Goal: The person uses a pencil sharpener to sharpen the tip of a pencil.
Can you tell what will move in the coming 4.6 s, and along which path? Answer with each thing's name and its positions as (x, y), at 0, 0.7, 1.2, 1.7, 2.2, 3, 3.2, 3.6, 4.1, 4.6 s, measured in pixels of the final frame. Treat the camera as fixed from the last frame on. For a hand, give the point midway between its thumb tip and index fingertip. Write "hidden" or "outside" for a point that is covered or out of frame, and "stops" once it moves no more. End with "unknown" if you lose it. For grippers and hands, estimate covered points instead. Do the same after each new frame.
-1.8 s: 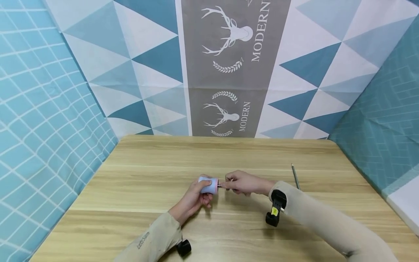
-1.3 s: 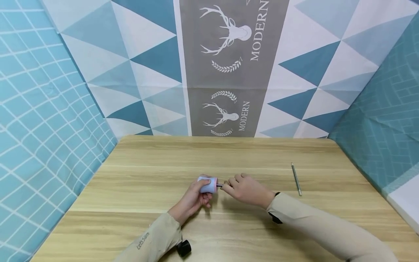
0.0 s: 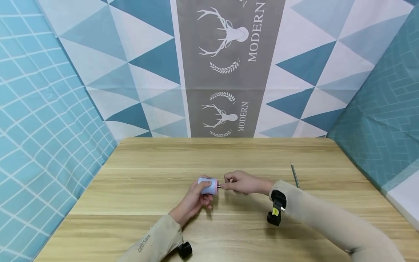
black striped pencil: (221, 187) (219, 186) (219, 186) (223, 187) (220, 185) (229, 188) (222, 186) (224, 187) (232, 187) (232, 187)
right hand: (222, 191) (219, 190) (221, 187) (222, 190) (222, 189) (223, 190) (225, 191) (226, 192) (233, 193) (232, 193)

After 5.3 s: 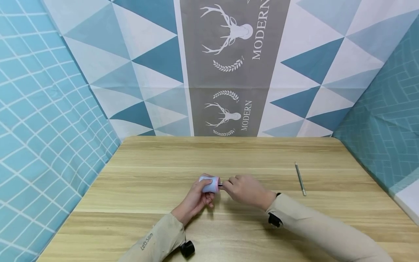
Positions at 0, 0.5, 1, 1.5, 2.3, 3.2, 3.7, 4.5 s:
black striped pencil: (222, 186) (230, 189) (228, 188) (221, 186) (223, 184) (221, 185) (230, 185) (222, 184)

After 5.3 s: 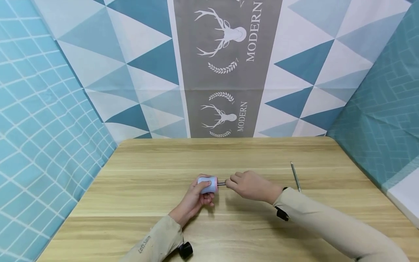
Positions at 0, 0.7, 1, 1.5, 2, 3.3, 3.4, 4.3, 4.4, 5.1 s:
black striped pencil: (224, 184) (220, 187) (231, 188) (221, 185) (220, 187) (219, 186) (219, 186) (218, 186) (221, 187) (232, 188)
right hand: (226, 185) (222, 190) (223, 190) (225, 187) (221, 191) stops

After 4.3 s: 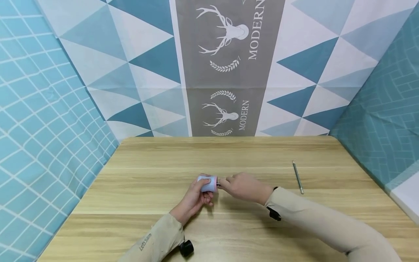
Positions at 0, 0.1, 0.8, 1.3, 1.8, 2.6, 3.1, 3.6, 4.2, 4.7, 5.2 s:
black striped pencil: (219, 185) (222, 186) (233, 187) (222, 186) (234, 189) (235, 189) (247, 189) (263, 172) (280, 175) (279, 178) (279, 178)
right hand: (219, 188) (219, 190) (221, 189) (223, 190) (224, 191) (230, 193) (237, 190) (254, 167) (274, 170) stops

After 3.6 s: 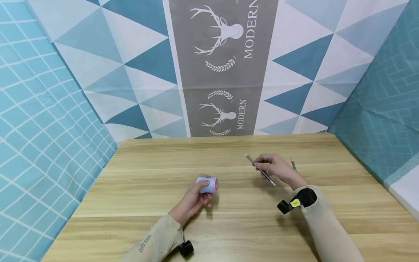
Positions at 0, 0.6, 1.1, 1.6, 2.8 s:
lavender and pink pencil sharpener: (207, 185) (207, 185) (208, 185) (208, 183) (173, 159)
black striped pencil: (261, 170) (279, 173) (277, 176) stops
left hand: (206, 183) (206, 183) (207, 184) (205, 178) (171, 157)
right hand: (252, 166) (273, 169) (272, 172) (273, 172) (275, 158)

